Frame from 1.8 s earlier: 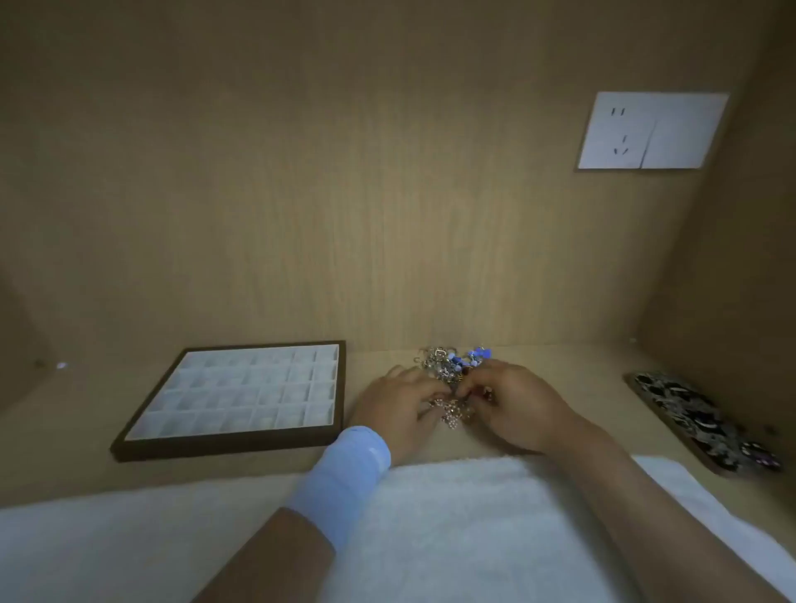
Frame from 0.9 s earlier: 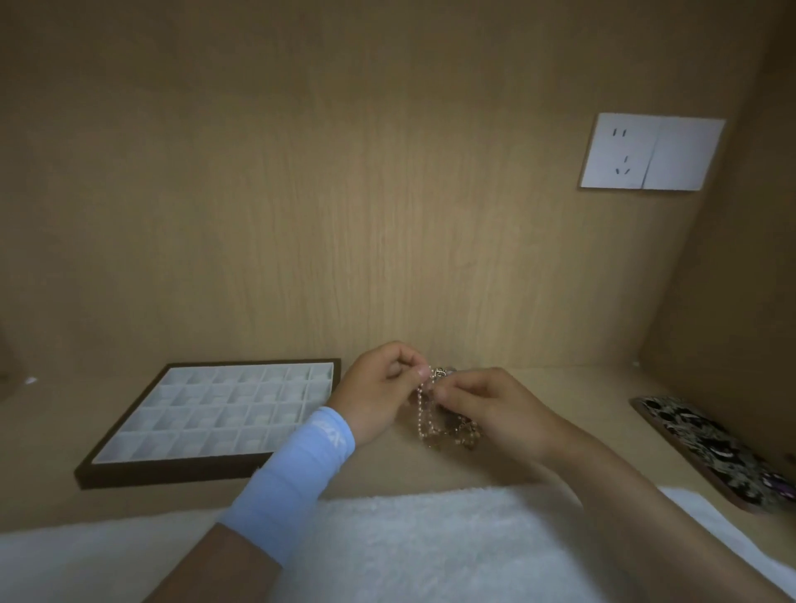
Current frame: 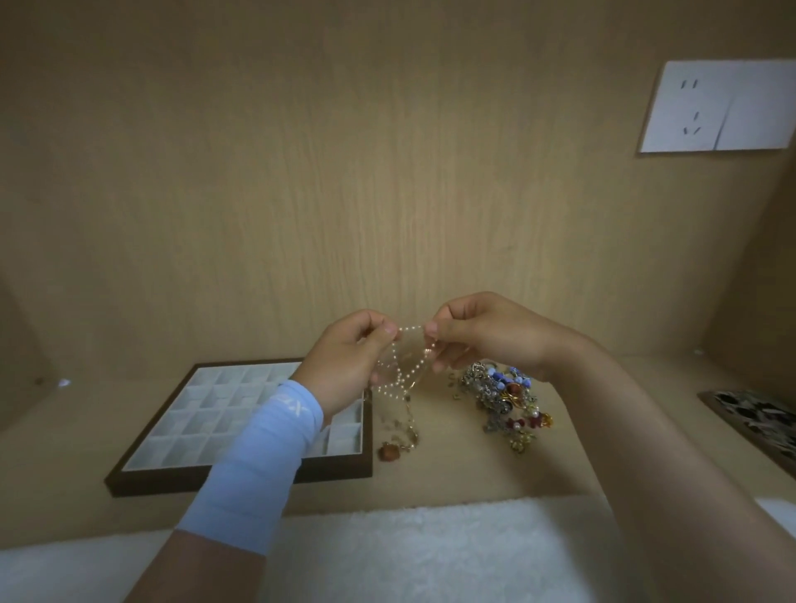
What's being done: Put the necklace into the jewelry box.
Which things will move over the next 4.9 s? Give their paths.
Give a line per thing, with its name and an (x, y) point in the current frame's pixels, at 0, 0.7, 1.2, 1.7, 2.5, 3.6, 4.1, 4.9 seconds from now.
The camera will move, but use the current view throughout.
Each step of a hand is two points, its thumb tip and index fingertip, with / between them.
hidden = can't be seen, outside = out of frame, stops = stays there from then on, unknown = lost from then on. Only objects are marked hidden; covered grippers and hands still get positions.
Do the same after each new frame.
pearl and gold chain necklace: (404, 375) (449, 386) (399, 333) (356, 344) (327, 400) (386, 431) (365, 417) (365, 421)
left hand: (390, 321)/(402, 335) (446, 341)/(448, 319) (360, 274)/(378, 287) (306, 247)/(313, 265) (311, 301)/(314, 325) (431, 374)/(439, 399) (396, 357)/(402, 385) (414, 362)/(410, 346)
right hand: (422, 328)/(429, 344) (425, 269)/(422, 298) (414, 323)/(432, 325) (374, 348)/(349, 406) (377, 358)/(386, 388) (405, 345)/(396, 333) (411, 354)/(397, 344) (409, 329)/(406, 342)

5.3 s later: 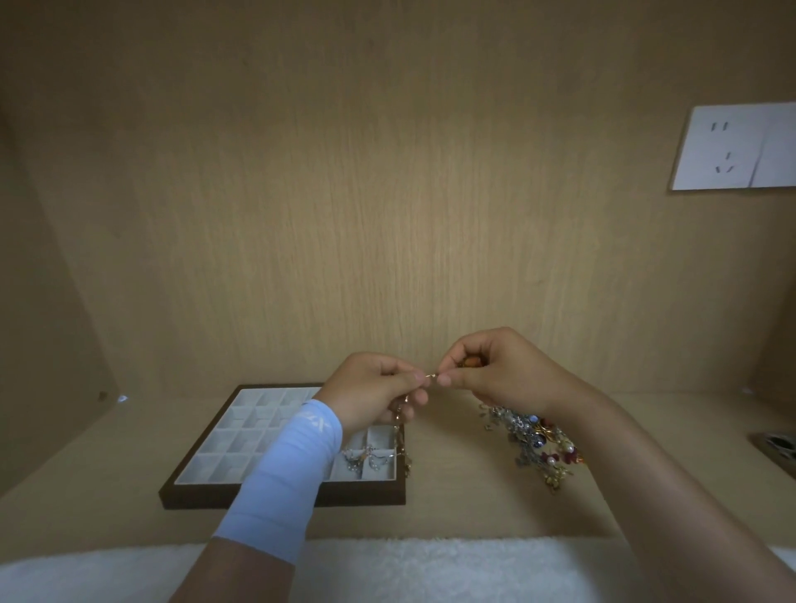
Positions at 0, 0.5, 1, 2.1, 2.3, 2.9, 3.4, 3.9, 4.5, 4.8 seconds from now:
pearl and gold chain necklace: (388, 444) (379, 443) (374, 440) (381, 414) (387, 397) (409, 408) (413, 401) (373, 428) (351, 469) (354, 478)
amber stone earring: (473, 362) hidden hidden hidden (472, 424) (472, 424) (472, 424) (472, 424) hidden hidden
left hand: (422, 375)/(428, 386) (420, 365)/(424, 377) (414, 359)/(418, 361) (366, 288)/(376, 279) (327, 307)/(340, 302) (418, 375)/(433, 359) (424, 390)/(435, 397) (395, 440)/(401, 440) (363, 443)/(373, 432) (367, 451)/(382, 434)
right hand: (438, 379)/(440, 380) (426, 362)/(425, 365) (426, 354)/(424, 358) (386, 413)/(384, 423) (405, 369)/(406, 387) (419, 360)/(405, 341) (422, 334)/(417, 323) (396, 357)/(391, 349) (379, 425)/(365, 420) (385, 447)/(366, 443)

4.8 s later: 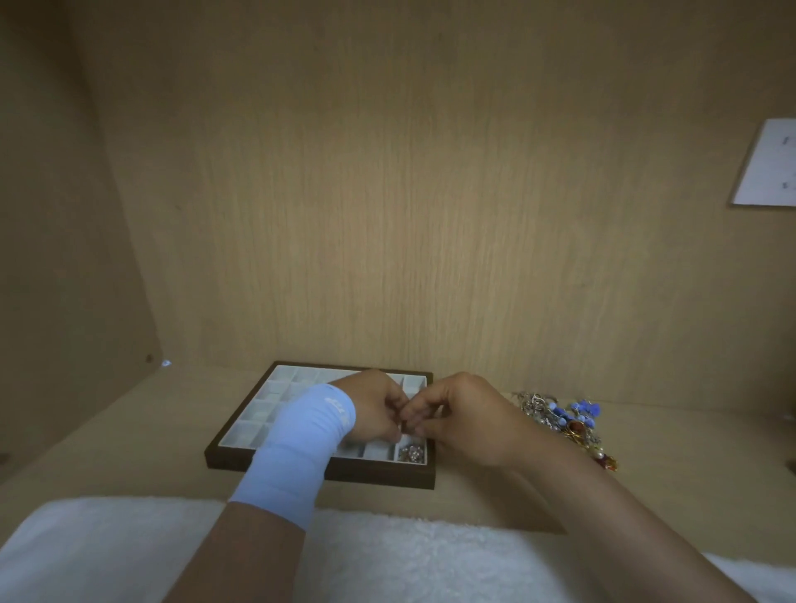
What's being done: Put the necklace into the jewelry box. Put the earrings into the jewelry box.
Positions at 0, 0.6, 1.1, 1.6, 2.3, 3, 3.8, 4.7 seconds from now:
pearl and gold chain necklace: (412, 450) (446, 459) (504, 461) stops
amber stone earring: hidden hidden hidden (483, 369) (361, 396) (328, 426) (336, 444) (323, 453)
left hand: (399, 434)/(413, 420) (438, 483)/(438, 411) (464, 490)/(461, 409) (510, 474)/(499, 366) (351, 399)/(352, 387) (316, 426)/(315, 417) (327, 448)/(331, 444) (503, 445)/(505, 427)
right hand: (418, 432)/(400, 426) (449, 467)/(449, 460) (506, 413)/(490, 402) (489, 363)/(480, 349) (370, 407)/(353, 392) (335, 426)/(335, 427) (339, 437)/(333, 444) (578, 430)/(555, 423)

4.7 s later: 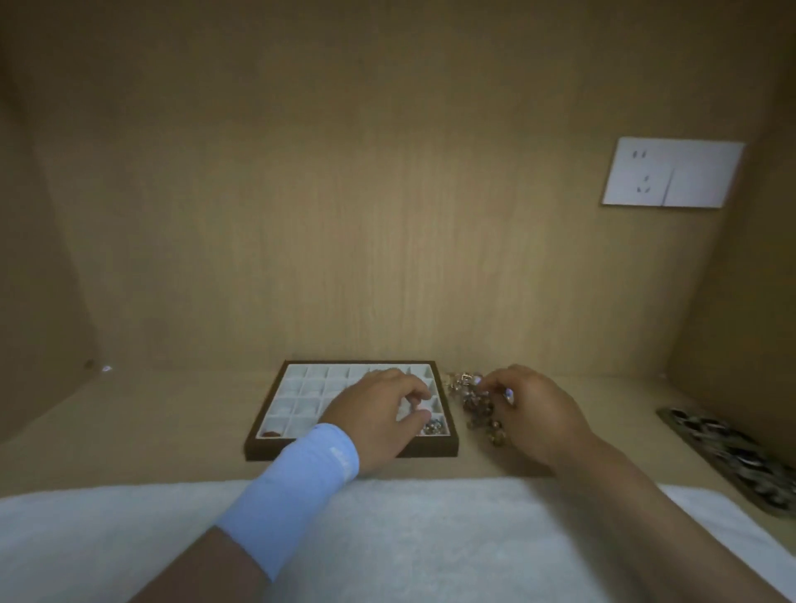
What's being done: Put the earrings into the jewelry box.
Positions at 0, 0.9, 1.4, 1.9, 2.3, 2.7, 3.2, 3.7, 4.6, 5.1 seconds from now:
gold hoop earring: hidden hidden (495, 373) (457, 389) (429, 399) (432, 407) (435, 403) (437, 405) hidden hidden
gold hoop earring: hidden hidden hidden (559, 428) (559, 428) (559, 428) (559, 428) (559, 428) (513, 391) (486, 370)
left hand: (429, 408)/(432, 394) (499, 393)/(498, 395) (489, 371)/(490, 382) (450, 387)/(458, 379) (421, 395)/(426, 397) (425, 393)/(431, 396) (429, 400)/(431, 404) (429, 403)/(434, 401) (516, 407)/(523, 392) (479, 378)/(484, 364)
right hand: (494, 394)/(476, 390) (506, 395)/(501, 395) (506, 387)/(500, 371) (462, 393)/(461, 388) (438, 388)/(433, 394) (442, 396)/(432, 398) (446, 399)/(431, 394) (451, 401)/(431, 392) (535, 407)/(538, 422) (491, 366)/(492, 361)

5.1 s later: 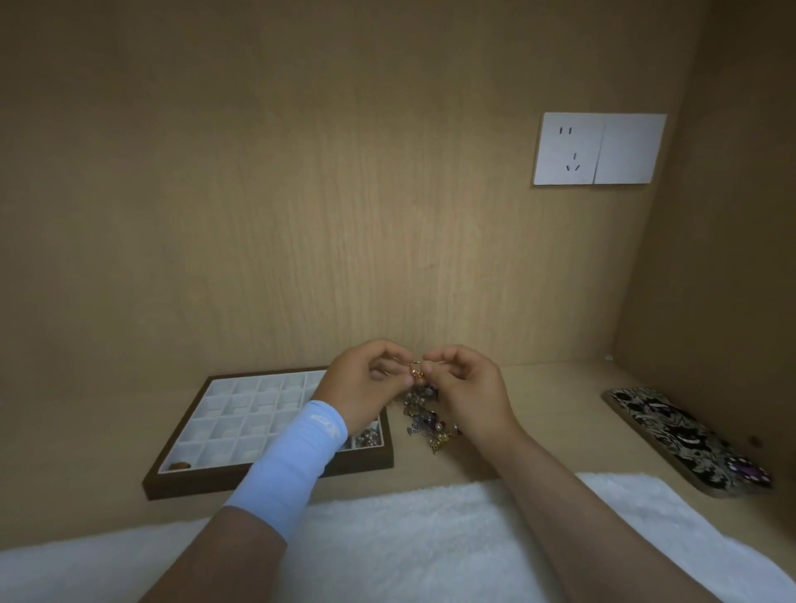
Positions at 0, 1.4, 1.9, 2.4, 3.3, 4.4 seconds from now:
gold hoop earring: (418, 370) (328, 418) (336, 422) stops
amber stone earring: hidden hidden hidden hidden (413, 360) (238, 410)
left hand: (411, 380)/(414, 365) (319, 410)/(336, 411) (331, 410)/(341, 410) (386, 375)/(396, 373) (411, 376)/(413, 349) (240, 413)/(252, 415)
right hand: (423, 366)/(424, 361) (347, 406)/(331, 414) (376, 367)/(358, 375) (443, 378)/(429, 382) (418, 361)/(415, 363) (252, 412)/(232, 400)

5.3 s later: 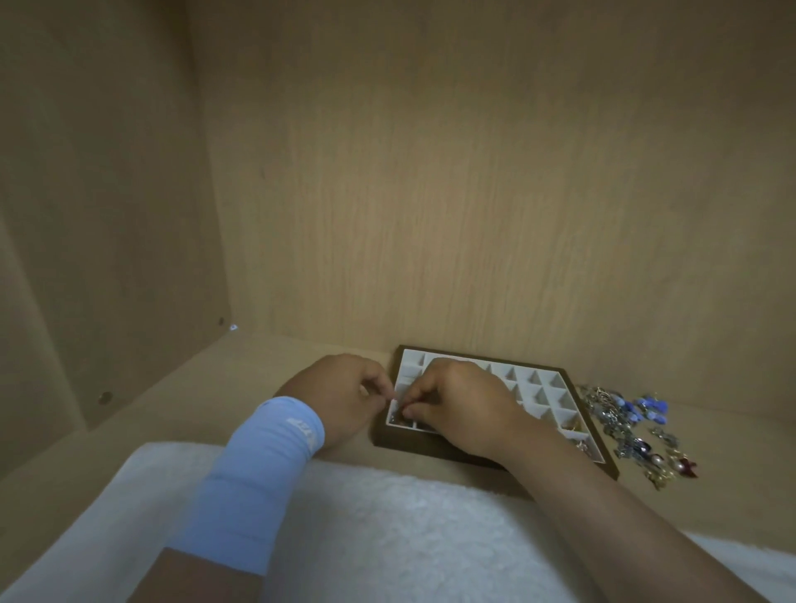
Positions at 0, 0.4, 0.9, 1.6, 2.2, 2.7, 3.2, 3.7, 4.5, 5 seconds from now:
amber stone earring: (426, 409) (404, 417) stops
dark red and pearl earring: (685, 468) (685, 468) (685, 468) (685, 468) (671, 432) (648, 415) (582, 395) (553, 442) hidden hidden
left hand: (381, 393)/(390, 402) (395, 404)/(405, 409) (438, 401)/(446, 399) (687, 474)/(674, 457) (662, 438)/(684, 421) (655, 409)/(659, 414) (584, 393)/(590, 383) (528, 410)/(545, 415) (555, 418)/(574, 412) (634, 448)/(640, 443)
right hand: (404, 405)/(396, 404) (406, 403)/(402, 411) (508, 395)/(490, 392) (711, 468)/(664, 443) (685, 435)/(675, 442) (663, 425)/(650, 416) (594, 389)/(592, 401) (549, 430)/(557, 439) (642, 401)/(639, 402) (644, 461)/(669, 461)

